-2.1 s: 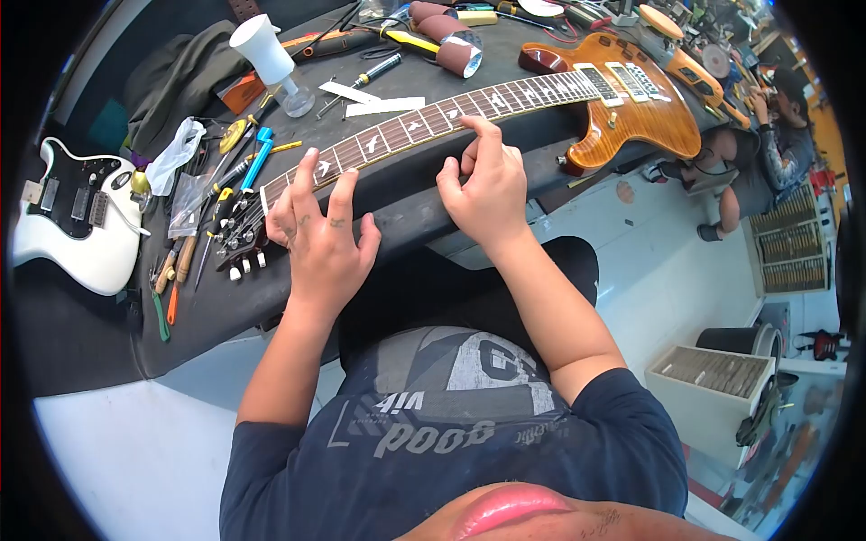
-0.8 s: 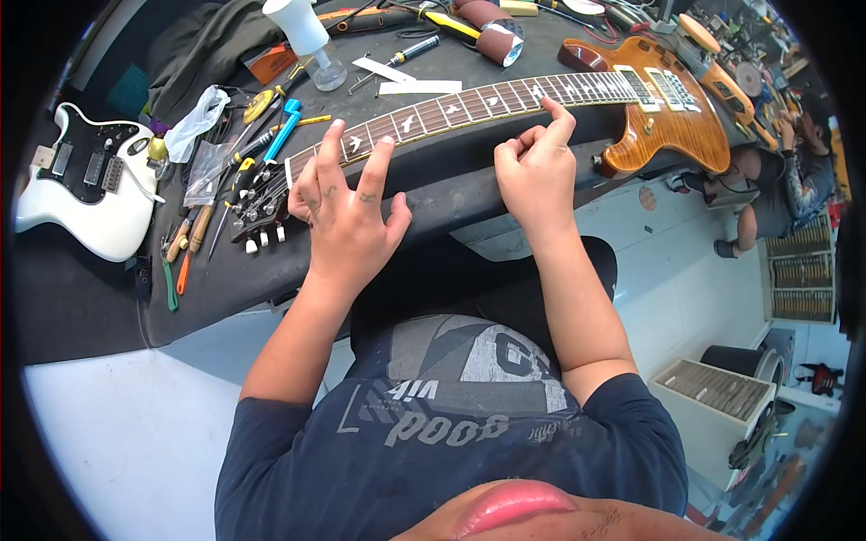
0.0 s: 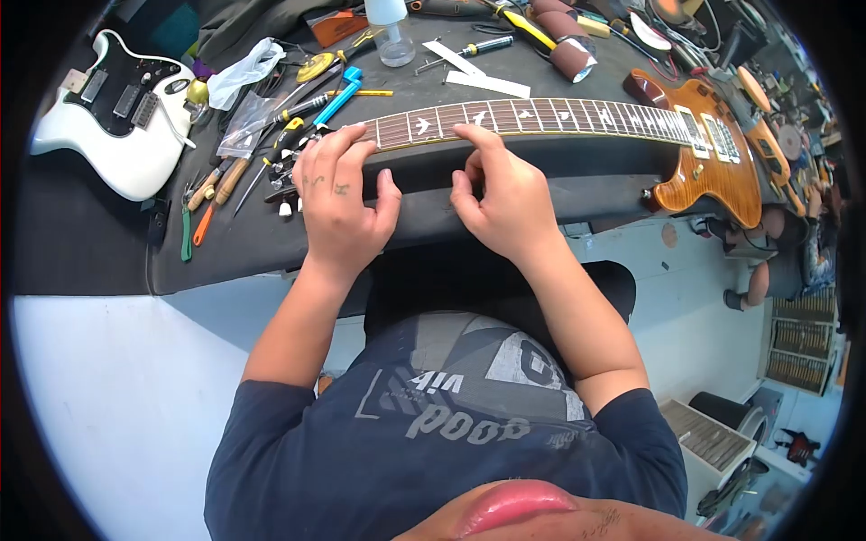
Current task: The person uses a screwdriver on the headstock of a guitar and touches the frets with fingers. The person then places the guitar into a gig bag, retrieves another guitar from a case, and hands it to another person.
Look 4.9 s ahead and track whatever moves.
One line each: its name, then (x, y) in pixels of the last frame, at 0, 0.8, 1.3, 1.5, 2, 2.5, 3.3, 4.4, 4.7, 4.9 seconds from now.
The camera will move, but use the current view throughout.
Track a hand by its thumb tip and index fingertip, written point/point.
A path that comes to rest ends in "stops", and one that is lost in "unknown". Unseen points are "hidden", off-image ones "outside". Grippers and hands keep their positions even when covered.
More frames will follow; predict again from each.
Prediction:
left hand: (384, 177)/(372, 145) (371, 173)/(361, 148) (377, 175)/(363, 147) (391, 181)/(387, 149) (392, 184)/(396, 137) (405, 187)/(399, 137) (423, 186)/(430, 148) (395, 302)/(392, 282) (370, 335)/(358, 339) (348, 292)/(349, 303)
right hand: (468, 180)/(463, 139) (472, 174)/(461, 134) (470, 177)/(461, 138) (463, 180)/(450, 137) (452, 183)/(440, 130) (457, 184)/(443, 130) (468, 182)/(451, 128) (462, 191)/(447, 146) (455, 192)/(441, 147) (466, 183)/(461, 135)

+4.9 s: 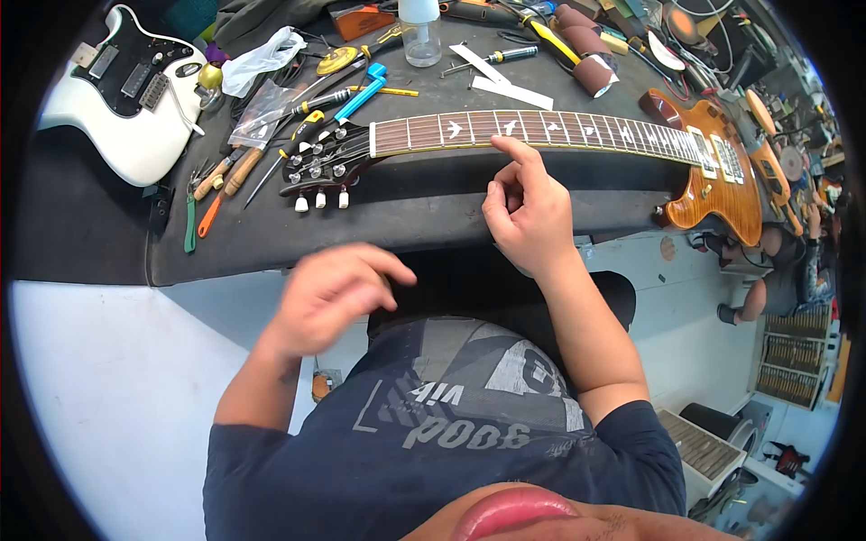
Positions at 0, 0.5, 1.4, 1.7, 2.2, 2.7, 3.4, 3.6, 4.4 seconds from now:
left hand: (376, 295)/(375, 307) (382, 169)/(385, 154) (388, 171)/(397, 140) (395, 173)/(393, 133) (397, 174)/(393, 128) (401, 170)/(398, 122) (402, 172)/(397, 115) stops
right hand: (494, 190)/(495, 143) (499, 182)/(491, 139) (491, 186)/(488, 139) (491, 184)/(487, 137) (485, 183)/(486, 132) (481, 183)/(483, 123) (478, 182)/(482, 120) (477, 180)/(480, 119) (475, 177)/(476, 113)

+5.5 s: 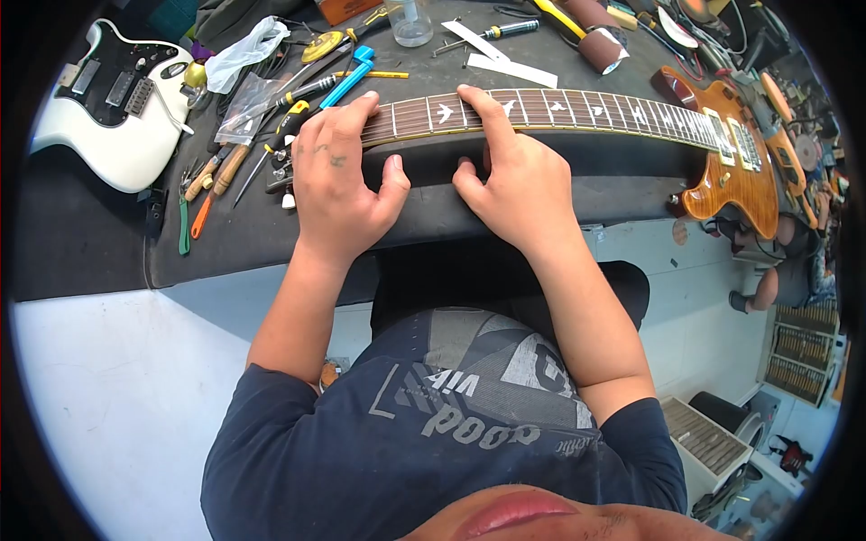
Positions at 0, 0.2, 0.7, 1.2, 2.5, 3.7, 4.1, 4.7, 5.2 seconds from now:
left hand: (391, 161)/(376, 96) (387, 159)/(377, 95) (389, 158)/(361, 95) (383, 155)/(356, 91) (350, 168)/(310, 103) (358, 163)/(308, 96) (355, 154)/(317, 98) (394, 162)/(406, 110) (410, 171)/(438, 108)
right hand: (473, 164)/(468, 93) (473, 165)/(467, 93) (474, 164)/(466, 94) (476, 163)/(468, 95) (473, 174)/(480, 81) (472, 168)/(486, 80) (470, 166)/(483, 79) (487, 176)/(521, 93) (500, 181)/(583, 100)

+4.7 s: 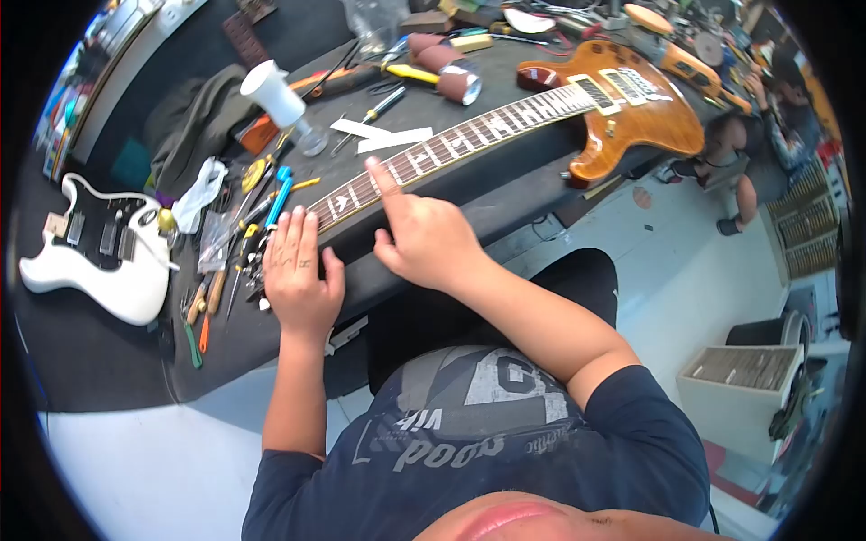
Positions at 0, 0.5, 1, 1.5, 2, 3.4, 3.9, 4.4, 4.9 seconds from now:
amber flame-top electric guitar: (558, 103) (558, 103) (558, 103) (558, 103) (558, 103) (673, 38) (767, 137) hidden hidden
left hand: (320, 251)/(311, 212) (331, 253)/(318, 206) (333, 251)/(324, 205) (335, 252)/(321, 205) (442, 299)/(450, 263) unknown
right hand: (386, 235)/(380, 165) (394, 235)/(409, 150) (400, 237)/(400, 159) (401, 239)/(395, 168) (456, 272)/(444, 211) (701, 178)/(672, 182) (669, 287)/(645, 303) (751, 384)/(741, 395) (764, 362)/(755, 373)

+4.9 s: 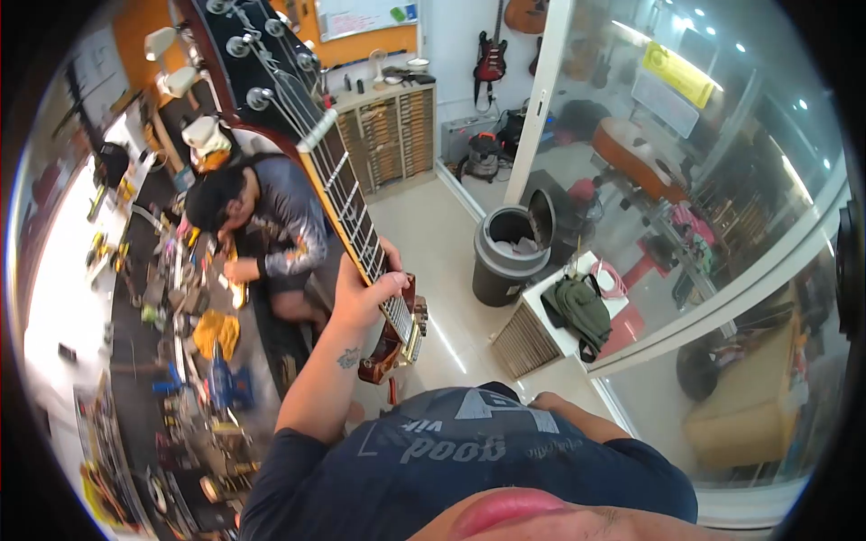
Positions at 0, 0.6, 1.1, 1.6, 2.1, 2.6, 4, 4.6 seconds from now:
amber flame-top electric guitar: (387, 295) (427, 123) (429, 63) (454, 56) (485, 57) (515, 63) (550, 63) (599, 83)
left hand: (398, 280)/(394, 269) (434, 96)/(434, 98) (433, 45)/(440, 45) (460, 45)/(460, 47) (460, 21)/(463, 21) outside (494, 56)/(495, 57) (513, 103)/(510, 106)
right hand: (527, 406)/(533, 410) (443, 159)/(447, 135) (421, 84)/(430, 76) (446, 69)/(454, 64) (480, 59)/(487, 57) (516, 64)/(524, 63) (553, 62)/(556, 64) (598, 82)/(601, 85)

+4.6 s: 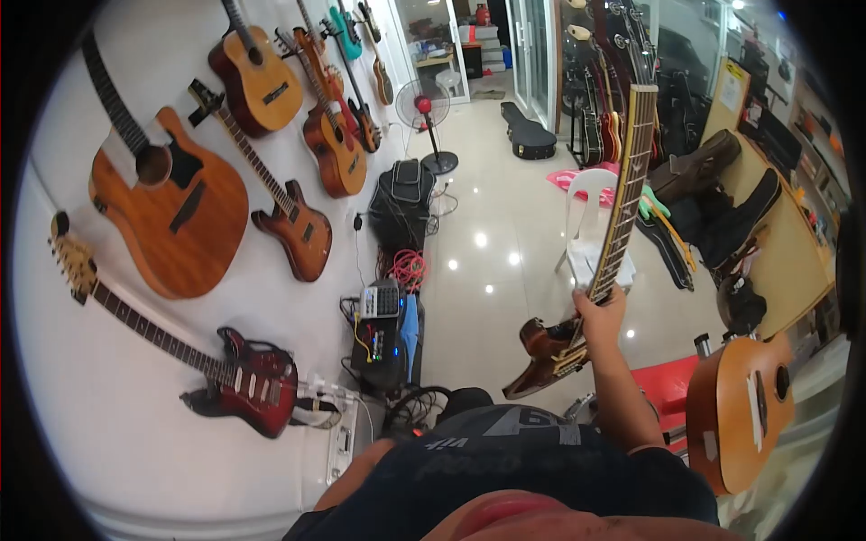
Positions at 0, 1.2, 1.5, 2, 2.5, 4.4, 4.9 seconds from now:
amber flame-top electric guitar: (593, 306) (543, 135) (526, 117) (506, 92) (496, 85) hidden (565, 80)
left hand: (405, 449)/(402, 448) (451, 259)/(447, 264) (456, 228)/(453, 235) (427, 168)/(423, 172) (461, 129)/(460, 134) unknown
right hand: (575, 293)/(587, 293) (535, 130)/(540, 131) (519, 115)/(524, 114) (500, 91)/(504, 91) (490, 86)/(493, 85) unknown

